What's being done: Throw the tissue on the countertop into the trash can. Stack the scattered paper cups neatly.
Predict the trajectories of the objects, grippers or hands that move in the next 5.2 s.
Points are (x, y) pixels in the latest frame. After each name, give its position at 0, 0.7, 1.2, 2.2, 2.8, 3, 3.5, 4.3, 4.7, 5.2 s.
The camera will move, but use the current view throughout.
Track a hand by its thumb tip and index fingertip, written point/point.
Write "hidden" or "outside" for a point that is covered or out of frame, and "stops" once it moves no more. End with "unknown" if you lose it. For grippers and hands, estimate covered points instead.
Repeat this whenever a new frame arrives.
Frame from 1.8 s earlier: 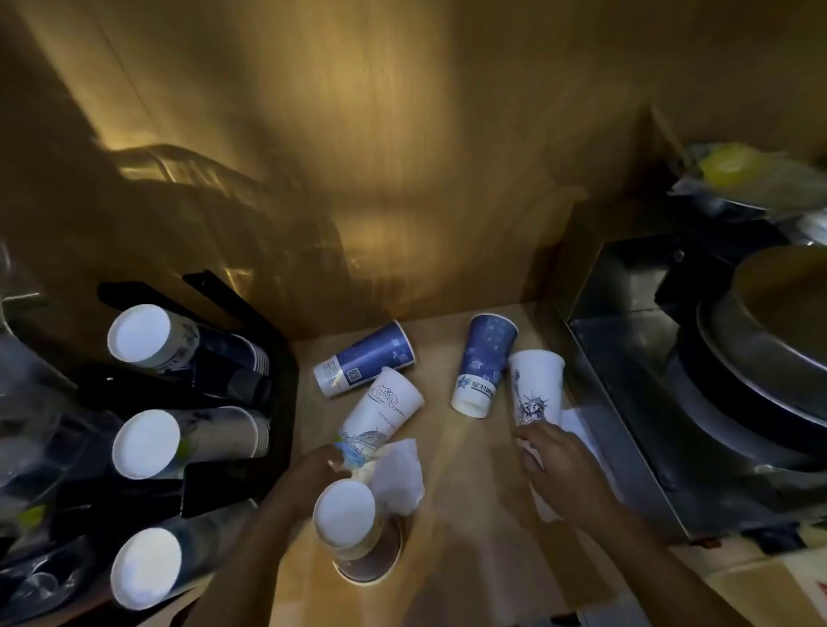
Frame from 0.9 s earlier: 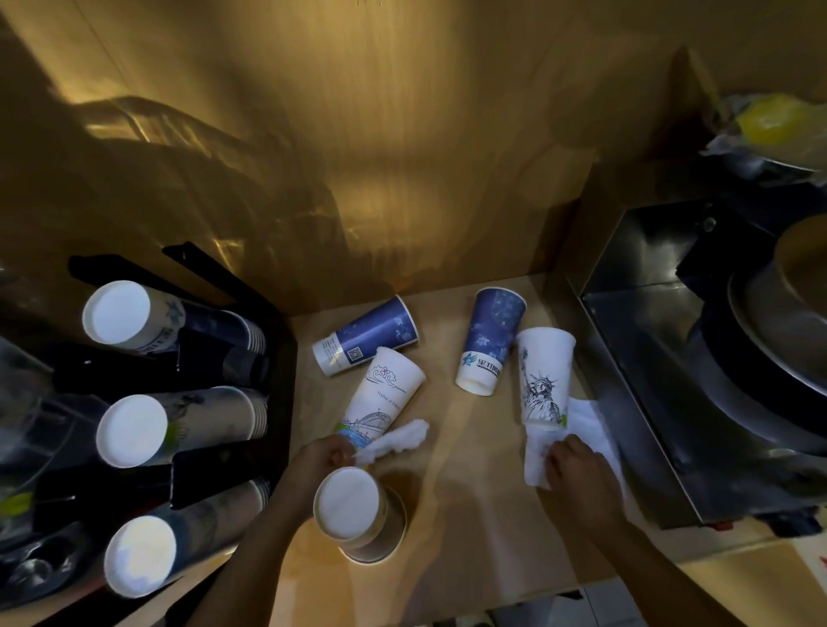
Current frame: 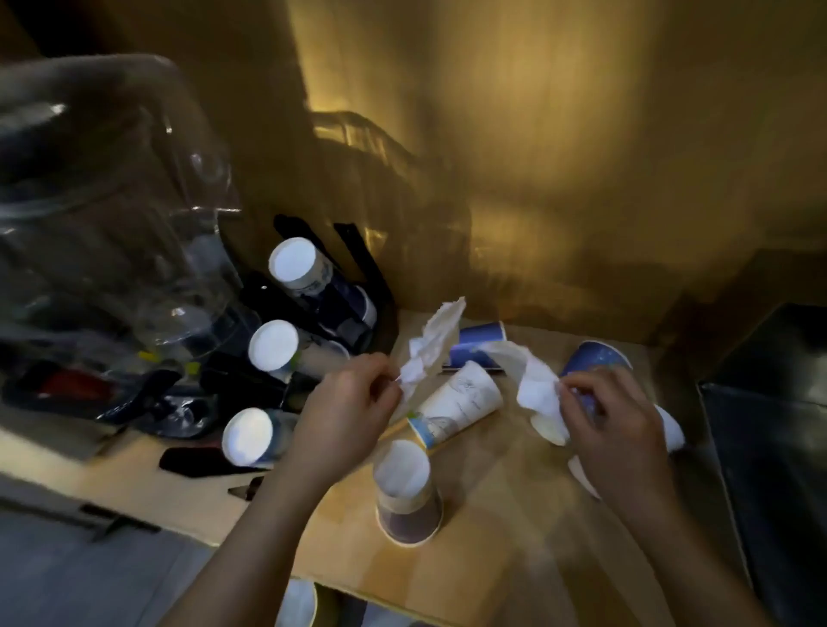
crumpled white tissue: (433, 343) (149, 421) outside outside outside outside outside hidden hidden hidden
white tissue: (527, 375) (24, 512) outside outside outside outside outside hidden hidden hidden
left hand: (396, 380)/(397, 385) (63, 513)/(72, 514) outside outside outside (25, 622)/(30, 604) outside (365, 295)/(374, 271) (459, 287)/(456, 280) (444, 388)/(440, 381)
right hand: (560, 388)/(562, 390) (225, 433)/(238, 425) outside outside/(272, 621) (133, 607)/(135, 584) (1, 583)/(7, 556) outside (450, 275)/(455, 242) (555, 270)/(555, 245) (599, 406)/(591, 391)

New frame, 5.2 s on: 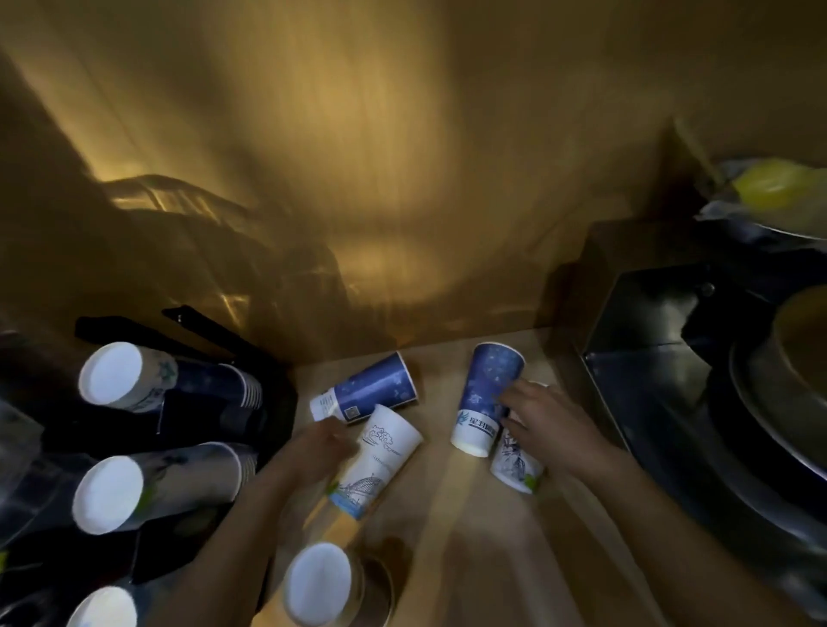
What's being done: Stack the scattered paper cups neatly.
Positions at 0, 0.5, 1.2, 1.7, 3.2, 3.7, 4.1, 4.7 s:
white paper cup with Statue of Liberty print: (521, 455) (534, 430) (533, 454) (457, 435) (375, 480) stops
blue paper cup with QR code: (366, 390) (366, 390) (366, 390) (366, 390) (366, 390) (378, 407) (393, 413) (408, 401)
blue paper cup with star logo: (486, 398) (486, 398) (486, 398) (486, 398) (486, 398) (484, 394) (491, 382) (496, 390)
left hand: (356, 447)/(350, 441) (378, 509)/(355, 461) (375, 486)/(360, 420) (373, 486)/(354, 425) (365, 504)/(354, 455) (353, 425)/(328, 389) (364, 443)/(349, 411) (421, 393)/(407, 345)
right hand: (506, 413)/(496, 399) (547, 508)/(514, 466) (514, 523)/(487, 471) (439, 452)/(449, 390) (364, 505)/(364, 436) (478, 437)/(449, 408) (514, 472)/(479, 442) (506, 468)/(469, 439)

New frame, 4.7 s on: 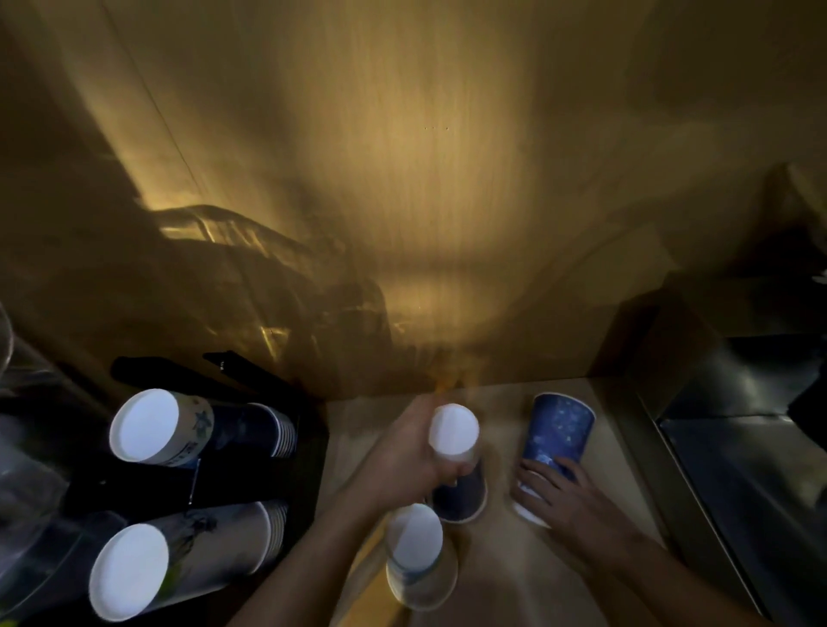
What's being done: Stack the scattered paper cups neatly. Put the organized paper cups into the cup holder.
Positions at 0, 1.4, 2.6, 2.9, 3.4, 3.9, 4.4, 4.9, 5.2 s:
blue paper cup with QR code: (456, 462) (548, 566) hidden hidden hidden hidden hidden hidden hidden
blue paper cup with star logo: (553, 452) (727, 532) (547, 570) (550, 582) outside stops
stack of blue paper cups: outside outside outside outside outside outside outside (350, 579) (399, 581)
left hand: (478, 462)/(465, 405) (595, 570)/(551, 516) (548, 580)/(513, 512) (528, 560)/(521, 539) (327, 600)/(327, 581) outside outside/(331, 623) (421, 617)/(288, 496) (462, 612)/(367, 492)
right hand: (561, 544)/(518, 505) (708, 490)/(787, 397) (529, 561)/(544, 502) (523, 553)/(545, 497) outside/(449, 615) outside outside/(379, 616) (450, 583)/(433, 541) (430, 581)/(406, 578)

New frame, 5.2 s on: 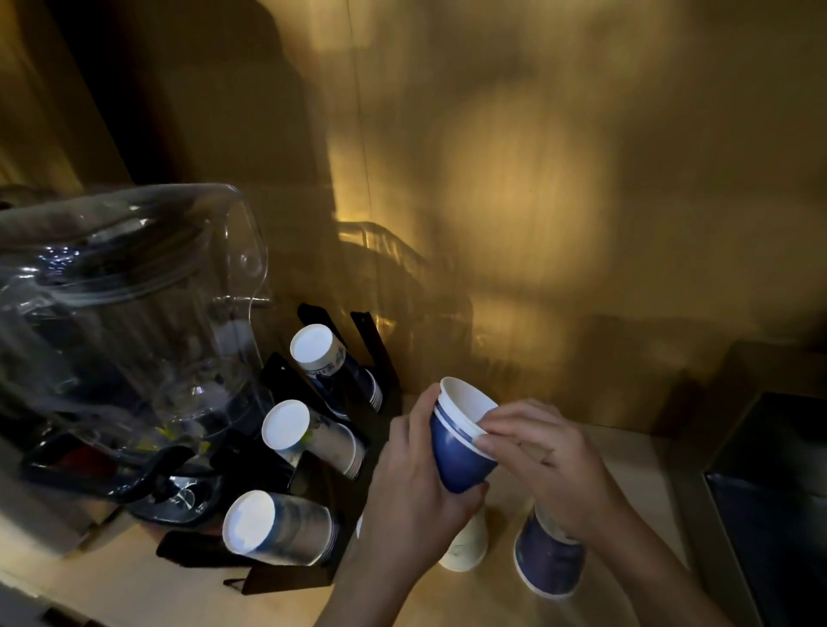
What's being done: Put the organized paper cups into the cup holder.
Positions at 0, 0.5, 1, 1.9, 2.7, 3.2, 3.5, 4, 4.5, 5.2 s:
stack of blue paper cups: (455, 459) (463, 515) (447, 475) (402, 491) (380, 546) (394, 527) (414, 501) (430, 533) (442, 554) (455, 533)
white paper cup with blue base: (467, 402) (504, 406) (502, 398) (519, 394) (461, 517) (463, 530) stops
left hand: (492, 490)/(451, 383) (520, 522)/(456, 402) (482, 509)/(436, 403) (448, 515)/(385, 425) (422, 571)/(351, 470) (439, 545)/(358, 450) (467, 530)/(396, 431) (485, 553)/(428, 437) (499, 565)/(463, 448) (473, 571)/(456, 461)
right hand: (480, 435)/(465, 433) (544, 377)/(534, 392) (553, 403)/(547, 346) (485, 445)/(529, 392) (444, 557)/(471, 502) (486, 453)/(488, 427) (422, 461)/(415, 470) (441, 456)/(456, 492) (469, 456)/(473, 491) (536, 388)/(537, 425)

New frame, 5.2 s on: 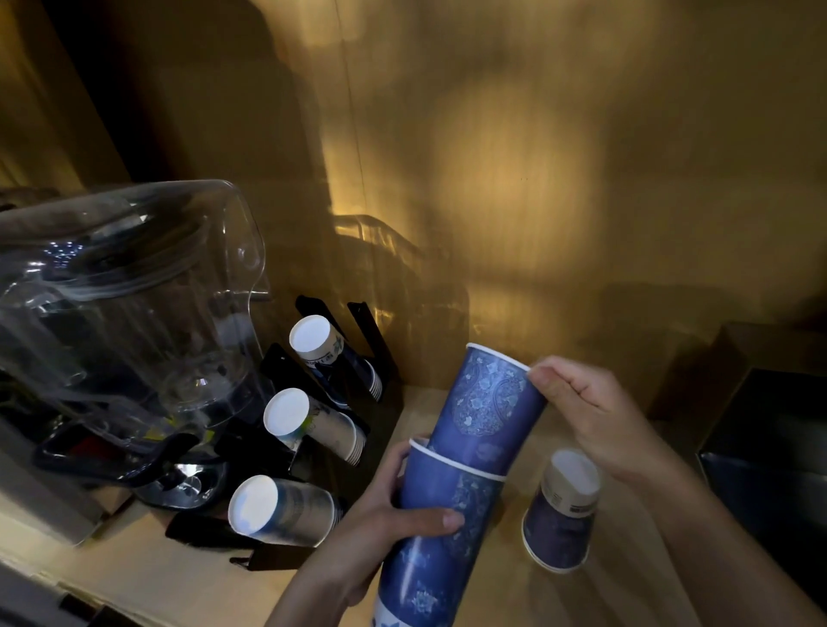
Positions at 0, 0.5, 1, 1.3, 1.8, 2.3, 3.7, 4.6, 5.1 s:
stack of blue paper cups: (446, 504) (439, 461) (462, 439) (455, 398) (371, 330) (297, 262) (317, 345) stops
white paper cup with blue base: (462, 511) (462, 511) (462, 511) (462, 511) (462, 511) (462, 511) (462, 511) (457, 507) (398, 364)
left hand: (462, 538)/(448, 440) (482, 480)/(406, 388) (450, 481)/(451, 422) (474, 448)/(443, 378) (349, 358)/(340, 343) (189, 258)/(251, 264) (371, 325)/(364, 308) (431, 493)/(443, 515) (351, 370)/(371, 377)
right hand: (522, 366)/(524, 401) (443, 430)/(460, 464) (491, 380)/(457, 391) (475, 407)/(457, 397) (346, 432)/(371, 330) (274, 341)/(315, 261) (383, 340)/(399, 325) (423, 478)/(453, 424) (354, 339)/(383, 282)

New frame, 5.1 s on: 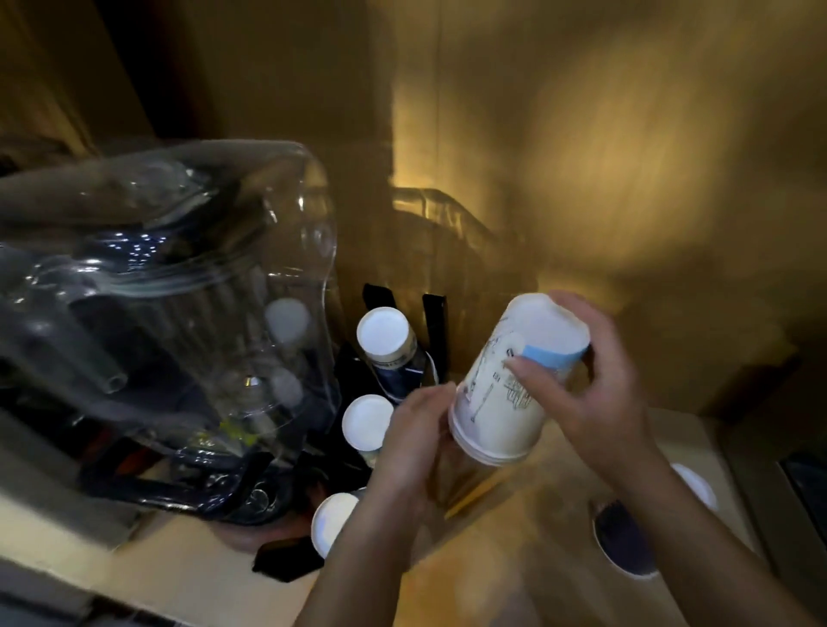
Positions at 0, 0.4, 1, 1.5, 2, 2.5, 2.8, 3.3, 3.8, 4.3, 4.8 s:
blue paper cup with star logo: (642, 527) (642, 527) (642, 527) (642, 527) (642, 527) (642, 527) (655, 520) (635, 513) (564, 355) (409, 263) (383, 290)
white paper cup with blue base: (517, 379) (405, 360) (381, 403) (367, 419) (372, 425) stops
left hand: (458, 383)/(472, 389) (335, 362)/(349, 356) (335, 381)/(359, 386) (364, 419)/(356, 387) (439, 393)/(431, 368) (636, 504)/(614, 459) (665, 573)/(614, 498) (649, 566)/(599, 499) (568, 423)/(521, 346) (363, 272)/(374, 258) (373, 285)/(384, 281)
right hand: (511, 366)/(548, 295) (398, 357)/(426, 272) (352, 427)/(372, 346) (358, 442)/(353, 383) (448, 401)/(446, 356) (662, 477)/(697, 428) (646, 533)/(677, 469) (626, 513)/(641, 469) (558, 376)/(574, 313) (390, 299)/(472, 164) (378, 330)/(394, 252)

